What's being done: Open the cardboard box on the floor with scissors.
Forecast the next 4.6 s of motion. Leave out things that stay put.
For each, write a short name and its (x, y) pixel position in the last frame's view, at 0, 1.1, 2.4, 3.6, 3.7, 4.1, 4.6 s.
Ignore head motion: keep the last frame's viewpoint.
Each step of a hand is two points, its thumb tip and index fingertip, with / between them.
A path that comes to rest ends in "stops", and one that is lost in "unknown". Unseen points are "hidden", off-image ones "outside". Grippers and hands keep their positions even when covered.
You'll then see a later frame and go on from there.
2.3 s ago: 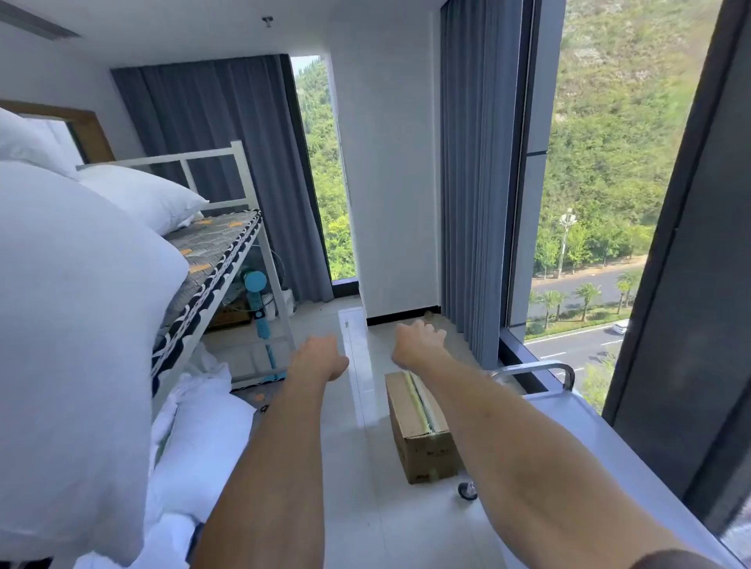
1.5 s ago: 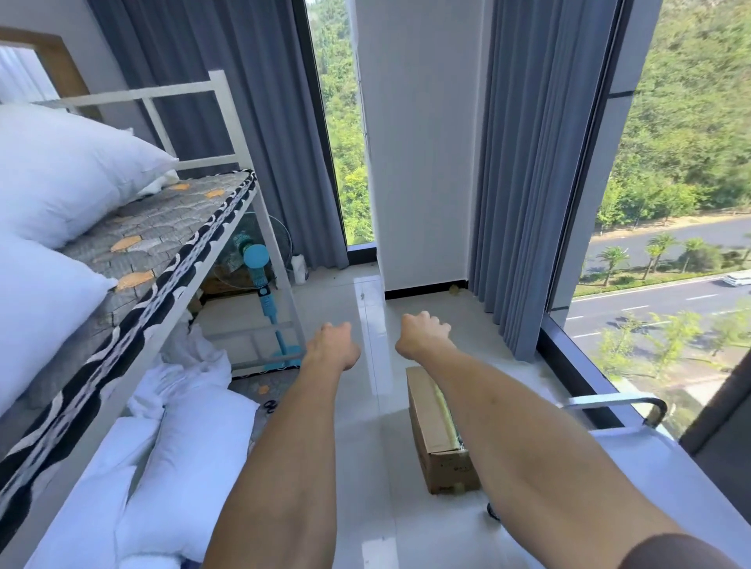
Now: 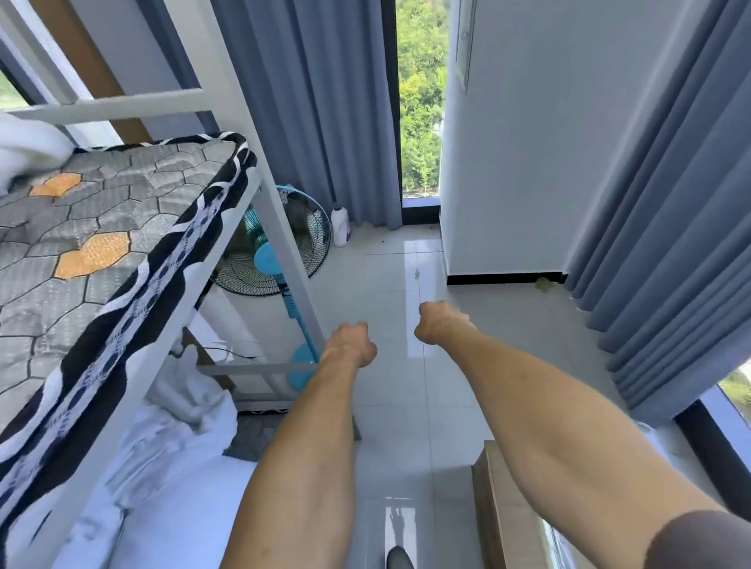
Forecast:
black-handled scissors: (295, 472) (295, 472) (308, 460) (524, 466) (521, 468) (528, 478) (530, 452)
left hand: (365, 342)/(362, 330) (298, 397)/(292, 398) (303, 468)/(301, 460) (501, 435)/(502, 428) (502, 433)/(505, 434) (519, 461)/(519, 455) (534, 441)/(532, 441)
right hand: (432, 326)/(426, 321) (332, 386)/(330, 384) (403, 439)/(401, 431) (535, 471)/(538, 473) (537, 476)/(539, 477) (539, 491)/(537, 491) (538, 470)/(534, 469)

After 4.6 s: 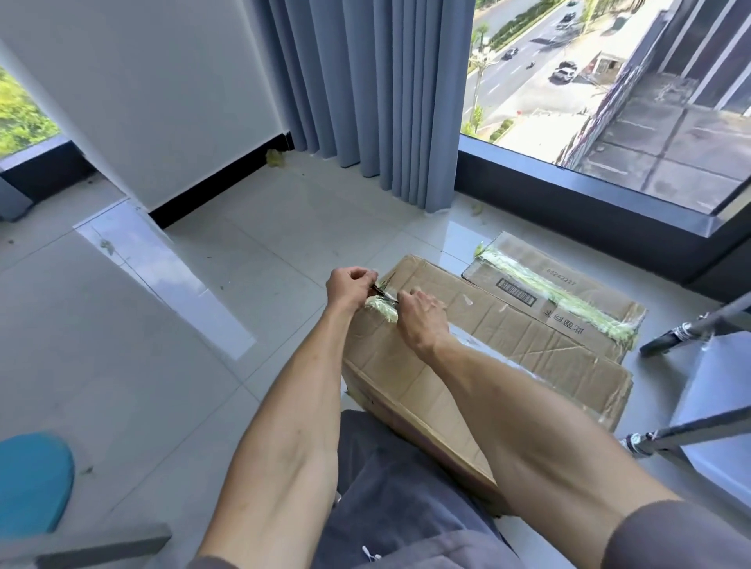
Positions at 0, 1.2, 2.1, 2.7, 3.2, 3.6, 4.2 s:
black-handled scissors: (384, 294) (380, 288) (445, 344) (543, 400) (574, 430) (595, 437) (578, 374)
large cardboard box: (475, 366) (475, 366) (475, 366) (475, 366) (475, 366) (475, 366) (468, 383)
left hand: (376, 273)/(373, 277) (369, 313)/(364, 294) (432, 369)/(431, 344) (474, 362)/(482, 356) (476, 386)/(470, 377) (473, 391)/(473, 382) (477, 347)/(465, 370)
right hand: (409, 303)/(404, 308) (403, 303)/(394, 305) (460, 351)/(455, 346) (572, 394)/(560, 397) (603, 431)/(596, 445) (630, 430)/(618, 439) (609, 399)/(598, 399)

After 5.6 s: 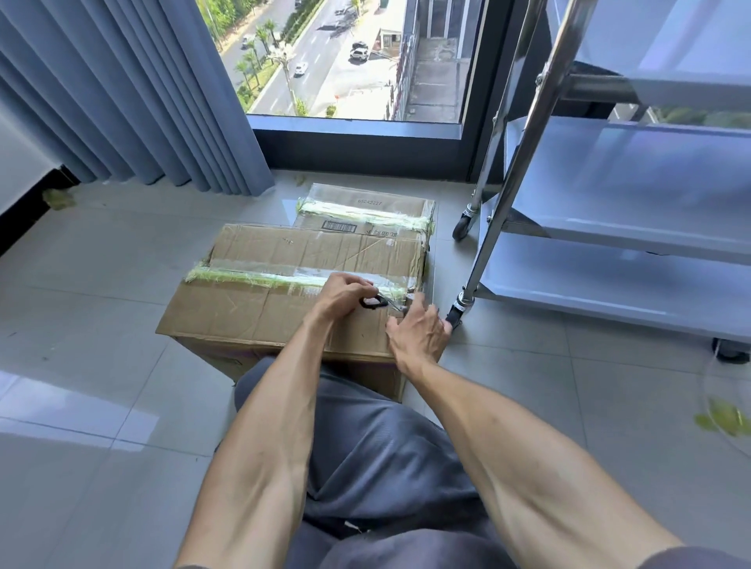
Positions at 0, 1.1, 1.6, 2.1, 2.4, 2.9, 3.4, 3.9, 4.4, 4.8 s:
black-handled scissors: (387, 302) (422, 321) (422, 321) (418, 306) (424, 304) (422, 302) (421, 296) (419, 287) (344, 287) (288, 293)
left hand: (377, 293)/(376, 294) (373, 272)/(371, 281) (378, 287)/(375, 297) (379, 294)/(374, 293) (380, 292)/(375, 292) (380, 292)/(374, 293) (377, 288)/(372, 287) (330, 260)/(342, 272) (277, 301)/(271, 281) (187, 324)/(188, 305)
right hand: (397, 316)/(416, 301) (428, 338)/(435, 325) (431, 336)/(431, 334) (435, 318)/(426, 321) (432, 314)/(435, 305) (428, 313)/(432, 308) (432, 306)/(426, 300) (421, 288)/(437, 279) (342, 299)/(356, 277) (285, 305)/(296, 300)

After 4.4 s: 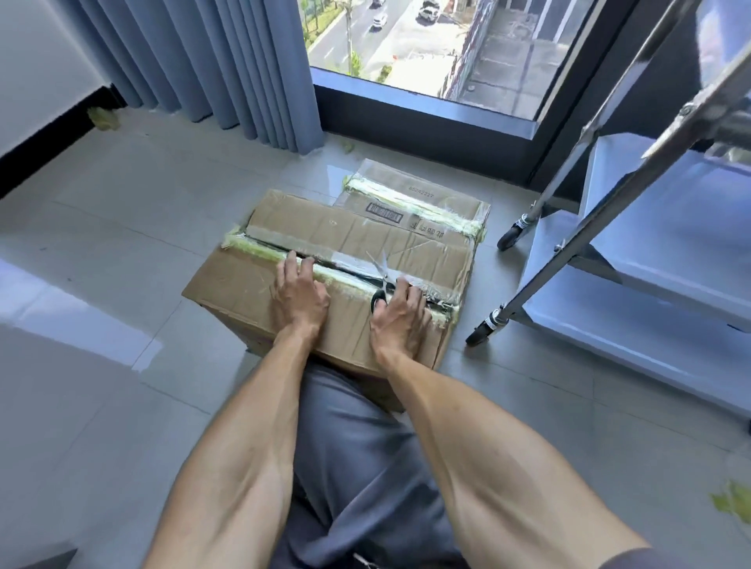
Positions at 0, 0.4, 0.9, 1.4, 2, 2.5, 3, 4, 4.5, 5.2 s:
black-handled scissors: (385, 287) (327, 284) (272, 273) (261, 252) (243, 275) (218, 244) (220, 237) (218, 237) (199, 252) (213, 223)
left hand: (312, 287)/(310, 263) (220, 300)/(222, 276) (168, 244)/(169, 239) (238, 202)/(249, 201) (262, 239)/(285, 199) (226, 191)/(232, 196) (193, 256)/(207, 261) (200, 237)/(214, 243) (214, 215)/(229, 219) (209, 229)/(219, 233)
right hand: (380, 299)/(400, 279) (323, 298)/(333, 293) (269, 283)/(278, 282) (248, 258)/(262, 260) (226, 285)/(239, 284) (201, 248)/(222, 251) (204, 238)/(232, 241) (211, 242)/(225, 238) (185, 254)/(207, 251) (200, 223)/(222, 227)

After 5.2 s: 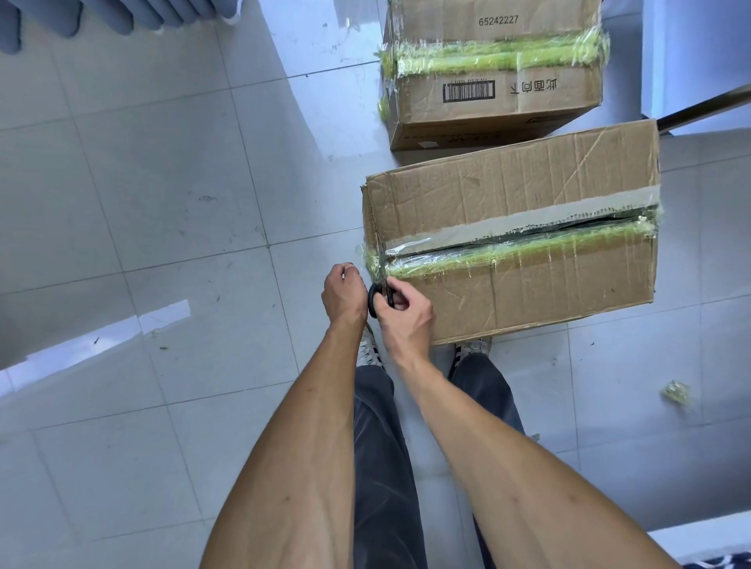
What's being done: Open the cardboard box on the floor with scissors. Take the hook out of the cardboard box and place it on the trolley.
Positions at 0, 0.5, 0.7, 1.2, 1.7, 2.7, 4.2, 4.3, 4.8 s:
black-handled scissors: (381, 282) (381, 297) (381, 257) (390, 309) (392, 290) (479, 332) (520, 302) (526, 318) (546, 304)
large cardboard box: (514, 235) (514, 235) (514, 235) (514, 235) (514, 235) (512, 234) (518, 262) (515, 262) (508, 263)
left hand: (347, 273)/(358, 269) (348, 263)/(361, 267) (336, 259)/(350, 263) (347, 269)/(361, 275) (349, 264)/(362, 268) (406, 284)/(419, 253) (449, 355)/(437, 354) (449, 362)/(442, 359) (486, 259)/(480, 247)
right hand: (377, 295)/(387, 276) (381, 308)/(389, 290) (375, 268)/(386, 256) (384, 316)/(397, 303) (394, 306)/(400, 282) (468, 348)/(476, 337) (519, 315)/(523, 300) (530, 334)/(533, 323) (551, 323)/(564, 304)

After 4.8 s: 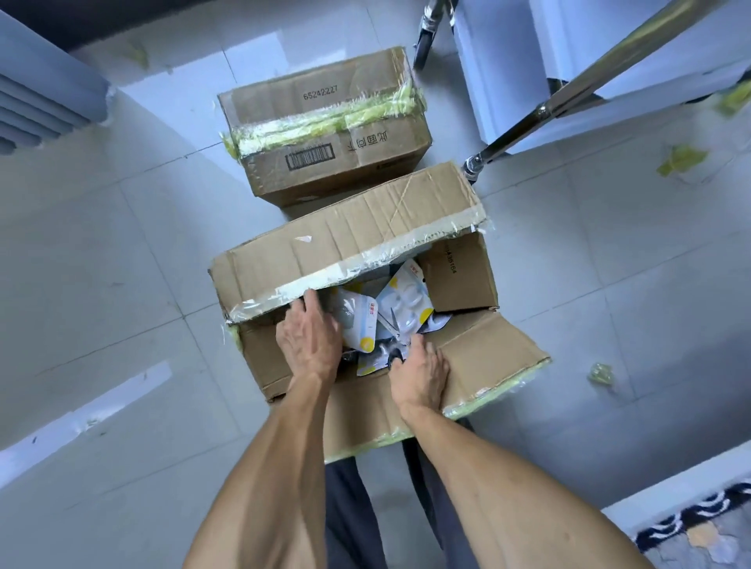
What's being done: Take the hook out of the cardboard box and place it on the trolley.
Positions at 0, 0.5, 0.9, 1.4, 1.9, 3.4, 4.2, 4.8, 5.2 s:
black-handled scissors: (397, 340) (420, 307) (442, 310) (415, 317) (440, 319) (485, 334) (396, 325) (359, 331) (379, 336)
large cardboard box: (364, 307) (365, 283) (361, 283) (351, 278) (353, 284) (380, 262) (355, 276) (340, 294) (343, 293)
left hand: (321, 317)/(315, 307) (273, 232)/(266, 209) (293, 261)/(273, 216) (324, 312)/(323, 318) (283, 351)/(268, 352) (471, 238)/(475, 232) (326, 352)/(308, 331) (262, 366)/(245, 352) (245, 366)/(226, 359)
right hand: (401, 358)/(414, 337) (419, 315)/(433, 292) (445, 325)/(457, 307) (419, 318)/(426, 315) (439, 321)/(443, 326) (479, 348)/(484, 341) (393, 337)/(398, 331) (367, 348)/(365, 338) (384, 354)/(384, 346)

